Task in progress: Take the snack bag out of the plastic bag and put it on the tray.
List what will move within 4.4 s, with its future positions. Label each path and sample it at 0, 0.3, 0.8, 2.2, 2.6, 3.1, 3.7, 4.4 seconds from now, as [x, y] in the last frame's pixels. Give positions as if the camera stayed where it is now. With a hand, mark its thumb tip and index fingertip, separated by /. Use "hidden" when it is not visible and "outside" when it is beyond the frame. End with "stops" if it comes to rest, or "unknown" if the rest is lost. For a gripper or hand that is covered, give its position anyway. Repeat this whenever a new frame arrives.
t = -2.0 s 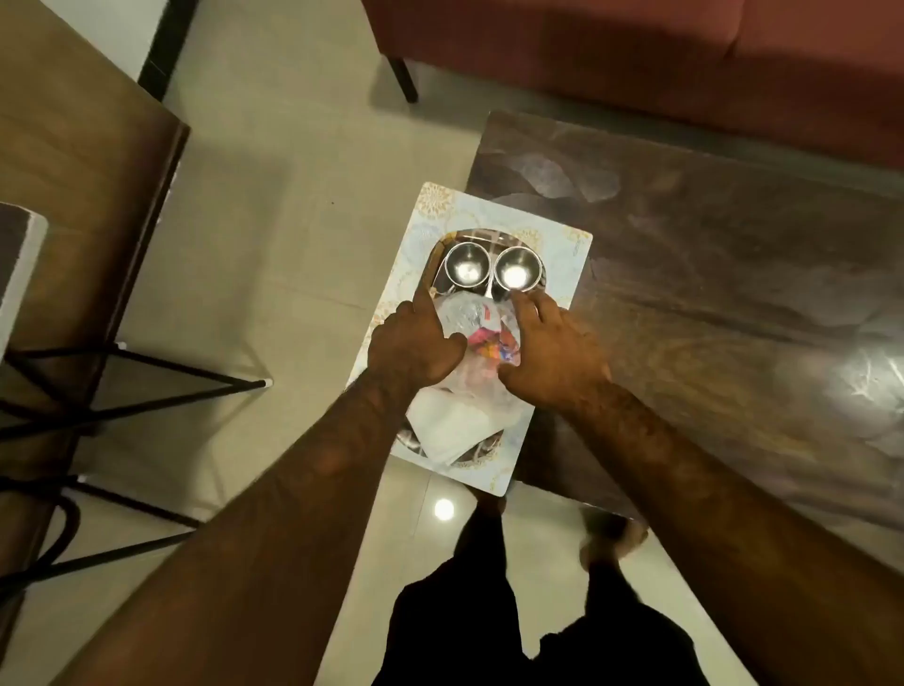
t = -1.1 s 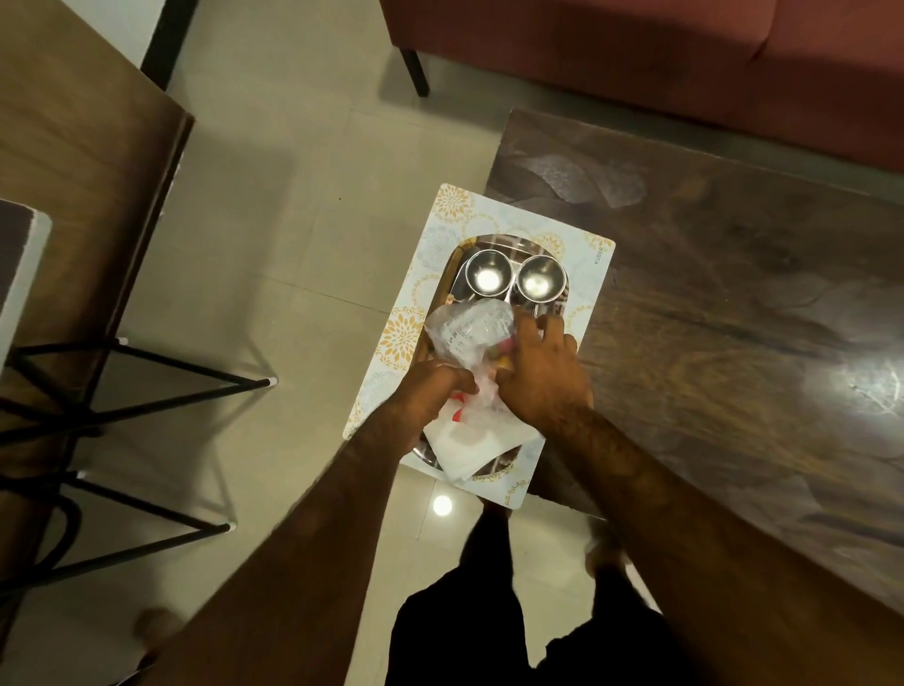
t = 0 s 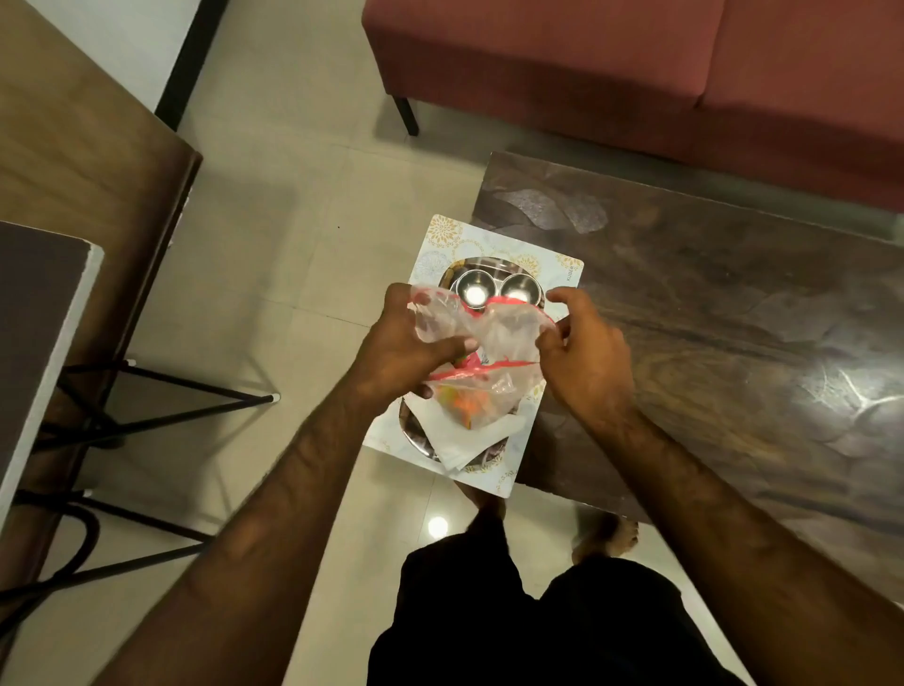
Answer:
clear plastic bag with red rim: [480, 354] [491, 345] [485, 340] [490, 347] [488, 343] [486, 323] [517, 311] [491, 352]
orange Kurkure snack bag: [463, 403] [455, 366] [454, 377] [476, 355] [474, 338] [470, 389] [488, 372] [621, 363]
pink Tedhe Medhe snack bag: [470, 361] [476, 345] [463, 344] hidden hidden hidden hidden [487, 348]
left hand: [471, 334]/[431, 302] [415, 345]/[429, 317] [429, 372]/[429, 300] [450, 366]/[438, 278] [444, 369]/[454, 338] [438, 336]/[451, 349] [481, 375]/[468, 338] [436, 365]/[448, 297]
right hand: [546, 328]/[551, 292] [541, 330]/[564, 290] [463, 385]/[464, 313] [457, 356]/[457, 340] [455, 337]/[462, 340] [467, 369]/[487, 346] [492, 377]/[495, 318] [631, 386]/[644, 321]

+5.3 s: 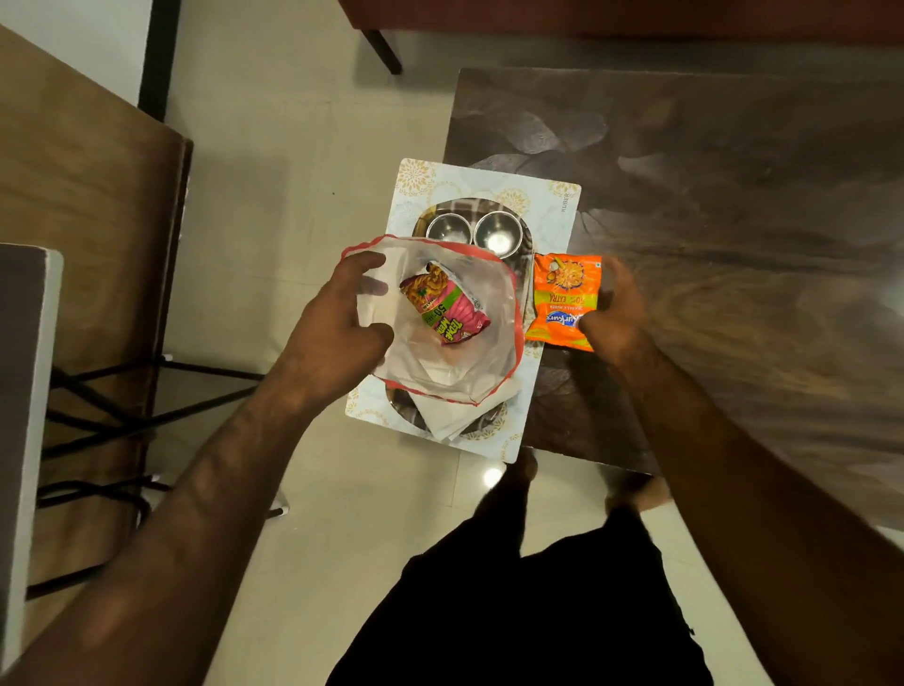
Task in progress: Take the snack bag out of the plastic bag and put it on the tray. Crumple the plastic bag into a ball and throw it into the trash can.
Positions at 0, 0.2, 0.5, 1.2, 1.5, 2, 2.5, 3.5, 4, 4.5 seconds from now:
clear plastic bag with red rim: [441, 320] [453, 312] [447, 338] [469, 328] [434, 256] [429, 300] [413, 309] [446, 264] [472, 320] [596, 365]
pink Tedhe Medhe snack bag: [444, 303] [444, 304] [420, 314] [415, 341] [405, 322] [532, 296] [576, 377] [558, 376] stops
left hand: [376, 335]/[382, 260] [390, 328]/[391, 253] [396, 336]/[394, 254] [386, 350]/[363, 264] [382, 346]/[362, 252] [373, 336]/[344, 251] [362, 340]/[345, 255] [343, 292]/[346, 190] [451, 328]/[489, 324] [703, 302]/[672, 267]
right hand: [588, 321]/[599, 269] [600, 292]/[575, 260] [435, 306]/[408, 288] [404, 315]/[413, 318] [399, 314]/[424, 290] [553, 313]/[539, 279] [574, 378]/[577, 362] [480, 357]/[504, 269] [494, 328]/[505, 289] [633, 339]/[647, 307]

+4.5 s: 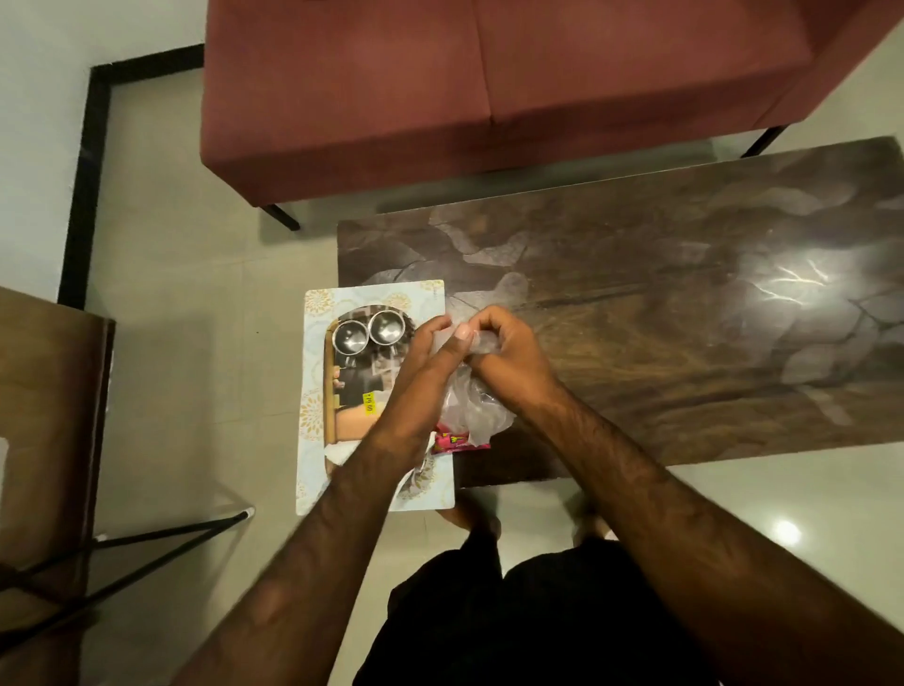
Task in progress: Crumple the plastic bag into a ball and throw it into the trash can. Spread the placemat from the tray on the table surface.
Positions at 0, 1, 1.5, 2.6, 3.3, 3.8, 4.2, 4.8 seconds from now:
clear plastic bag with red rim: [473, 396] [740, 338] [823, 303] outside outside outside hidden hidden
left hand: [469, 327]/[464, 315] [887, 283]/[874, 309] outside outside outside outside/[902, 244] [755, 292]/[725, 259] [553, 400]/[518, 379]
right hand: [460, 362]/[461, 341] [856, 294]/[867, 290] outside outside outside outside [797, 288]/[775, 246] [582, 380]/[549, 350]

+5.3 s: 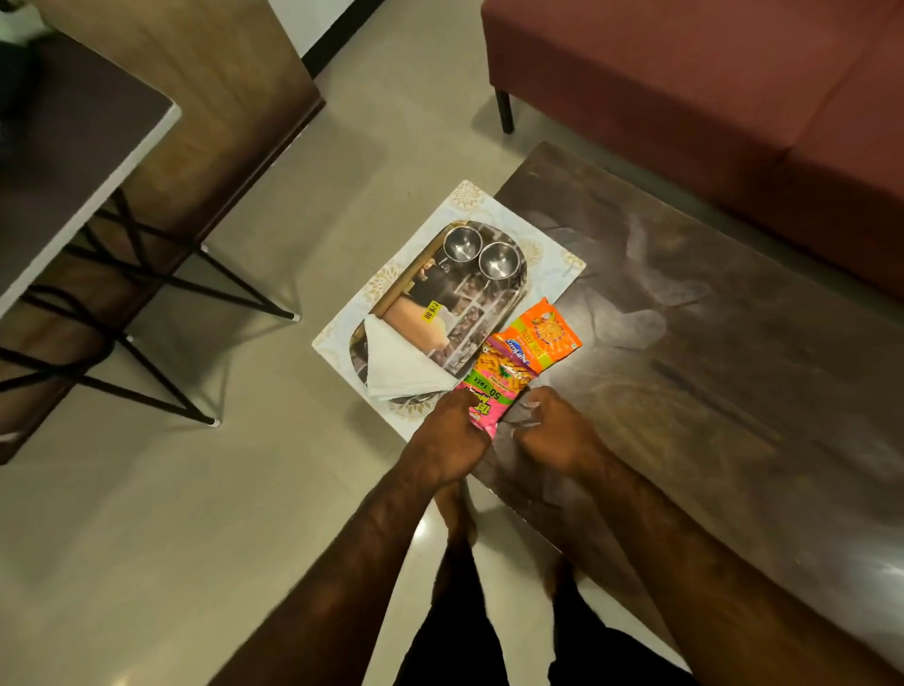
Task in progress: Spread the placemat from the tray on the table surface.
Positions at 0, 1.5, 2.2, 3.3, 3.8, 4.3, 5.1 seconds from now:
orange Kurkure snack bag: [535, 339] [528, 338] [490, 335] [457, 321] [455, 319] [455, 319] [468, 330]
pink Tedhe Medhe snack bag: [493, 386] [430, 304] [431, 310] [415, 306] [417, 308] [418, 313] [432, 312]
white placemat with gold floral pattern: [446, 314] [446, 314] [446, 314] [446, 314] [446, 314] [452, 315] [377, 270]
printed serving tray: [438, 314] [438, 314] [438, 314] [438, 314] [438, 314] [445, 312] [460, 323]
left hand: [484, 425]/[484, 400] [414, 305]/[417, 283] [413, 310]/[419, 299] [397, 268]/[415, 291] [395, 271]/[412, 289] [394, 280]/[391, 269] [325, 251]/[330, 231]
right hand: [515, 428]/[522, 405] [513, 332]/[537, 346] [493, 344]/[506, 329] [490, 314]/[480, 314] [477, 338]/[474, 326] [476, 329]/[477, 316] [492, 327]/[495, 330]

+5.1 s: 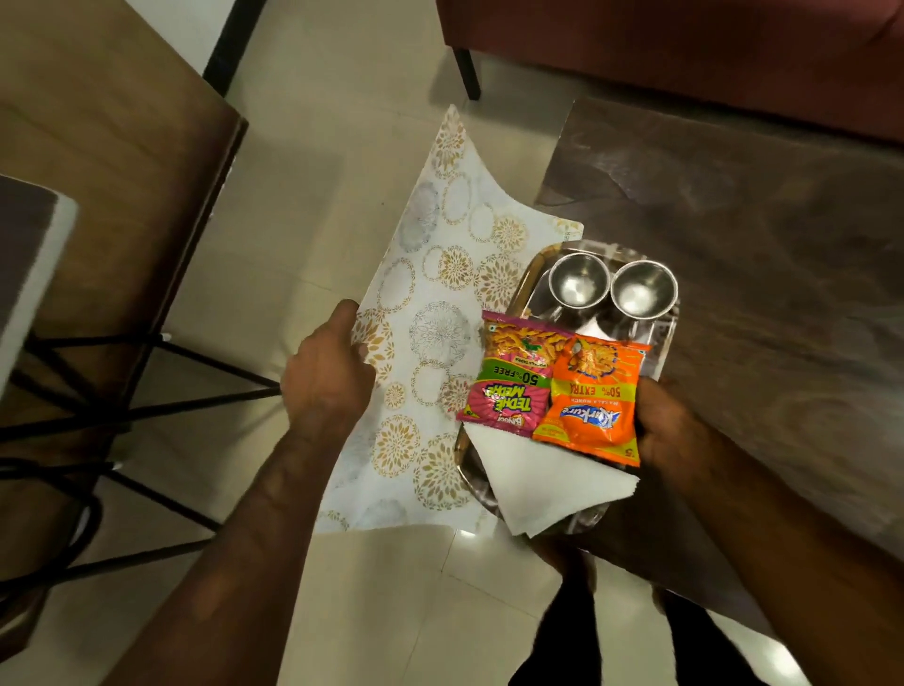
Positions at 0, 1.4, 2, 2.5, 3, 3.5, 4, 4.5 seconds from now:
orange Kurkure snack bag: [593, 399] [643, 412] stops
white placemat with gold floral pattern: [431, 347] [405, 458] [545, 511] [705, 497] [825, 500] outside outside outside
printed serving tray: [568, 385] [570, 342] stops
left hand: [355, 349]/[354, 319] [233, 384]/[272, 327] [343, 593]/[376, 526] [457, 509]/[477, 463] [669, 501]/[690, 434] outside outside outside
right hand: [607, 374]/[601, 371] [656, 290]/[699, 156] [851, 396]/[822, 390] outside outside outside outside outside

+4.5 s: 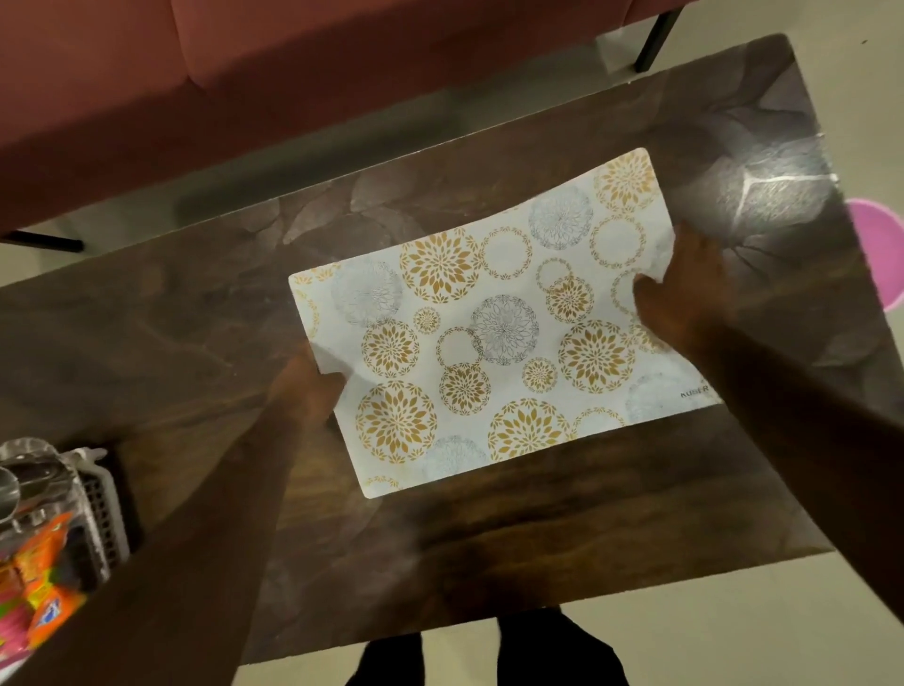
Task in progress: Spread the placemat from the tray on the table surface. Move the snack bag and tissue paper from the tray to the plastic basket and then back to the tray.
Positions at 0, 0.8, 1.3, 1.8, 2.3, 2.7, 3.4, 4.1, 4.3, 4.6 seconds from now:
orange Kurkure snack bag: [47, 580] [47, 580] [47, 580] [47, 580] [47, 580] [47, 580] [47, 580] [165, 581] [196, 570] [224, 548]
pink Tedhe Medhe snack bag: [11, 615] [11, 615] [11, 615] [11, 615] [11, 615] [11, 615] [11, 615] [100, 592] [125, 582] [144, 566]
white placemat with gold floral pattern: [504, 332] [509, 324] [527, 298] stops
printed serving tray: [42, 537] [42, 537] [42, 537] [42, 537] [42, 537] [42, 537] [70, 564] [161, 543] [185, 534] [206, 515]
white plastic basket: [102, 509] [102, 509] [102, 509] [102, 509] hidden hidden hidden [83, 561] [82, 574] [86, 583]
left hand: [343, 377]/[333, 350] [420, 395]/[389, 303] [405, 377]/[371, 301] [245, 479]/[221, 418] outside outside [18, 618]/[18, 605] outside outside outside
right hand: [634, 284]/[671, 233] [557, 329]/[596, 242] [540, 323]/[564, 243] [344, 420]/[343, 351] [127, 570]/[118, 534] [108, 573]/[99, 553] [126, 545]/[121, 541] [230, 533]/[203, 531] [236, 528]/[236, 517] [254, 510]/[259, 503]

